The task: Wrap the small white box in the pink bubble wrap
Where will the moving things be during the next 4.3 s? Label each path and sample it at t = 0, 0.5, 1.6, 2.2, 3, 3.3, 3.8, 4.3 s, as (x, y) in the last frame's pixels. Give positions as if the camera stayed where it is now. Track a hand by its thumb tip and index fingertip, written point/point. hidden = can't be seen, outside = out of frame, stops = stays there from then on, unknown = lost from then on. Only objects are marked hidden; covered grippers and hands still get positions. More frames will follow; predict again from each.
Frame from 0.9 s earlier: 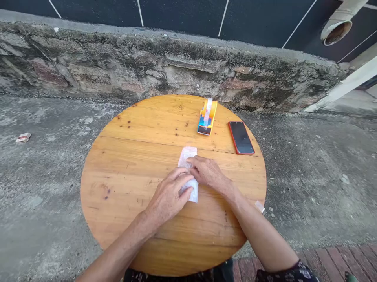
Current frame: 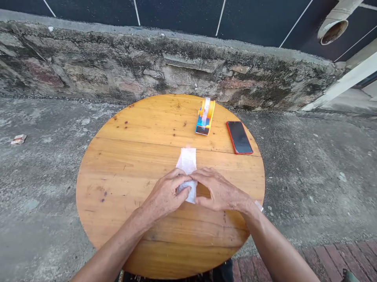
small white box: (188, 190) (188, 189) (187, 188) (186, 188) (187, 183) (186, 176) (186, 171) (187, 172)
left hand: (186, 187)/(196, 183) (186, 185)/(190, 180) (180, 184)/(194, 181) (181, 182)/(192, 176) (185, 175)/(191, 177) (179, 179)/(179, 165) (180, 174)/(181, 164) (179, 173)/(181, 164)
right hand: (196, 200)/(188, 183) (191, 199)/(189, 178) (192, 190)/(190, 182) (193, 181)/(189, 185) (186, 193)/(183, 176) (184, 182)/(189, 179) (183, 172)/(186, 172) (182, 170)/(183, 172)

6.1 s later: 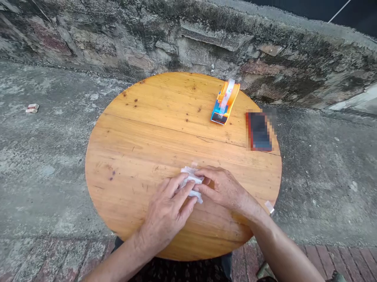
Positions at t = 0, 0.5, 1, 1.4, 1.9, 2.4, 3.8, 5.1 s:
pink bubble wrap sheet: (192, 183) (191, 182) (191, 180) (189, 181) (191, 181) (191, 183) (187, 184) (190, 190)
strip of clear tape: (194, 164) (194, 164) (192, 164) (191, 164) (193, 162) (193, 169) hidden (197, 180)
left hand: (190, 196)/(197, 183) (191, 195)/(198, 186) (191, 193)/(198, 185) (191, 193)/(198, 185) (192, 193)/(199, 186) (191, 195)/(198, 186) (191, 195)/(194, 188) (184, 201)/(187, 189)
right hand: (194, 185)/(192, 182) (201, 181)/(197, 176) (195, 165)/(191, 168) (198, 168)/(196, 166) (200, 158)/(199, 163) (200, 168)/(196, 174) (199, 185)/(192, 187) (206, 203)/(201, 190)

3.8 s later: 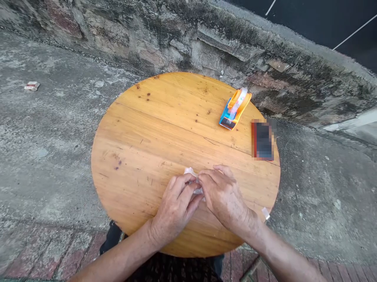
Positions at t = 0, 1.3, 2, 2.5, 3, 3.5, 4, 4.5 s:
pink bubble wrap sheet: (194, 182) (197, 187) (194, 187) (193, 187) (192, 187) (192, 187) (197, 190) (196, 190)
left hand: (198, 193)/(201, 187) (191, 199)/(196, 187) (191, 193)/(198, 174) (192, 193)/(200, 172) (194, 195)/(201, 173) (193, 194)/(201, 173) (194, 194)/(202, 173) (190, 201)/(190, 175)
right hand: (205, 184)/(199, 186) (210, 203)/(208, 190) (206, 187)/(202, 176) (205, 184)/(197, 180) (203, 184)/(196, 180) (204, 183)/(195, 180) (217, 194)/(208, 184) (216, 209)/(214, 198)

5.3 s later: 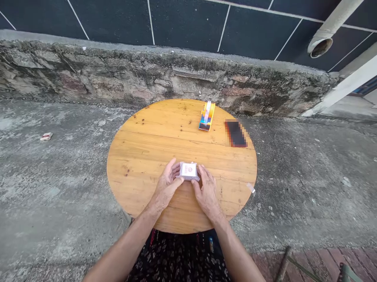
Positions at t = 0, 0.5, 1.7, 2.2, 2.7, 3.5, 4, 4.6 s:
left hand: (185, 176)/(176, 159) (183, 180)/(178, 163) (172, 191)/(175, 180) (171, 193)/(177, 187) (170, 194)/(176, 189) (180, 172)/(178, 159) (185, 168)/(182, 156) (185, 167)/(183, 157)
right hand: (195, 181)/(197, 166) (199, 183)/(198, 171) (209, 198)/(207, 186) (208, 199)/(205, 187) (207, 199)/(206, 187) (207, 173)/(205, 171) (192, 165)/(189, 160) (191, 161)/(189, 162)

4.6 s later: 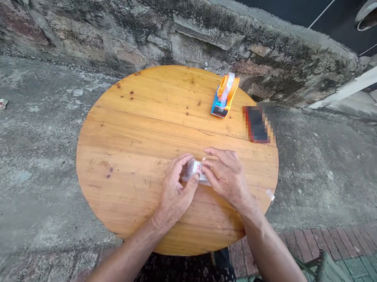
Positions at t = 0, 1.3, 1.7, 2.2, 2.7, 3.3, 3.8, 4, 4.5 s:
pink bubble wrap sheet: (196, 172) (199, 173) (199, 173) (199, 174) (201, 176) (203, 178) (201, 166) (202, 166) (205, 169)
small white box: (198, 171) (201, 172) (202, 173) (205, 179) (207, 189) (209, 199) (206, 188) (207, 188) (209, 191)
strip of clear tape: hidden (202, 161) (205, 158) (205, 149) (220, 148) (228, 149) (214, 129) (212, 126) (222, 135)
left hand: (196, 173)/(195, 158) (196, 173)/(194, 158) (196, 174)/(197, 159) (200, 181)/(201, 167) (198, 204)/(196, 196) (204, 205)/(202, 188) (208, 191)/(205, 179) (207, 191)/(205, 179) (200, 197)/(196, 180)
right hand: (206, 165)/(202, 166) (208, 159)/(204, 163) (209, 151)/(207, 154) (208, 142)/(209, 148) (222, 139)/(220, 144) (230, 141)/(228, 145) (219, 120)/(219, 126) (214, 118)/(215, 124) (240, 153)/(237, 158)

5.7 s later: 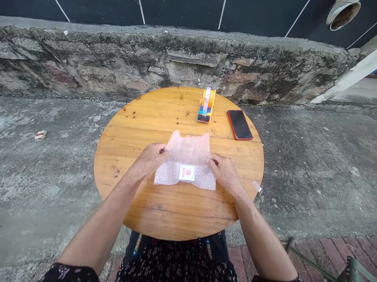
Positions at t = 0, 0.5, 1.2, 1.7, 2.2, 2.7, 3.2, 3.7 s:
pink bubble wrap sheet: (186, 161) (185, 157) (186, 171) (187, 172) (184, 170) (187, 170) (185, 172) (184, 171)
small white box: (187, 173) (187, 173) (185, 169) (233, 167) (236, 168) stops
left hand: (172, 152)/(165, 158) (164, 155)/(163, 150) (161, 178)/(160, 156) (161, 174)/(156, 158) (163, 170)/(161, 157) (182, 176)/(186, 163) (179, 178)/(179, 160) (179, 166)/(178, 150)
right hand: (209, 160)/(214, 169) (201, 169)/(198, 164) (193, 179)/(190, 158) (231, 171)/(235, 154) (197, 190)/(196, 172) (193, 175)/(188, 160) (206, 177)/(203, 163) (195, 159)/(195, 150)

